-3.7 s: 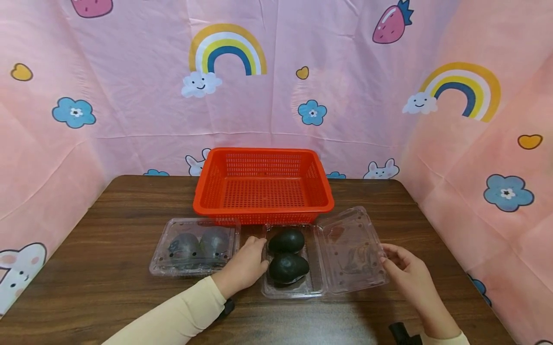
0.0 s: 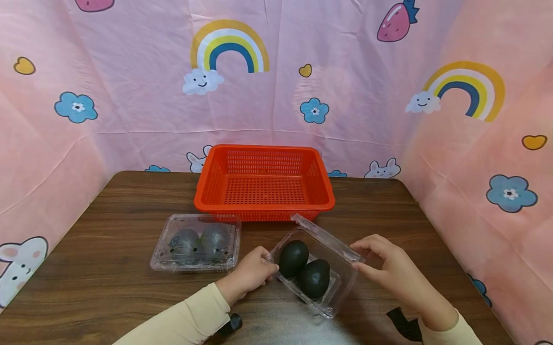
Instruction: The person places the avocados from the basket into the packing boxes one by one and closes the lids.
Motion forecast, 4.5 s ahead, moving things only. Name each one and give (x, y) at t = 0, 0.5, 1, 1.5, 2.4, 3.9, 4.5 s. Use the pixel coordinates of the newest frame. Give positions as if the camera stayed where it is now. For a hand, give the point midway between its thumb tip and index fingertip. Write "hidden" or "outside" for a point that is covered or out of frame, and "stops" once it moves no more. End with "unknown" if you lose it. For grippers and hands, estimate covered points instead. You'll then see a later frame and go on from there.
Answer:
clear plastic clamshell box with two avocados: (314, 265) (316, 264) (314, 258) (314, 255) stops
right hand: (341, 258) (340, 263) (339, 266) (339, 268) (335, 270) (344, 267) (343, 270)

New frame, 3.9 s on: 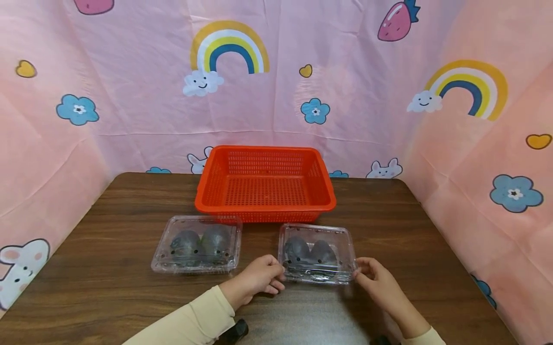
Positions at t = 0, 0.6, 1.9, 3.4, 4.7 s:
clear plastic clamshell box with two avocados: (316, 255) (317, 255) (310, 253) (298, 248) (288, 244)
left hand: (274, 272) (275, 274) (273, 276) (258, 256) (249, 254)
right hand: (345, 268) (344, 271) (337, 267) (325, 254) (316, 250)

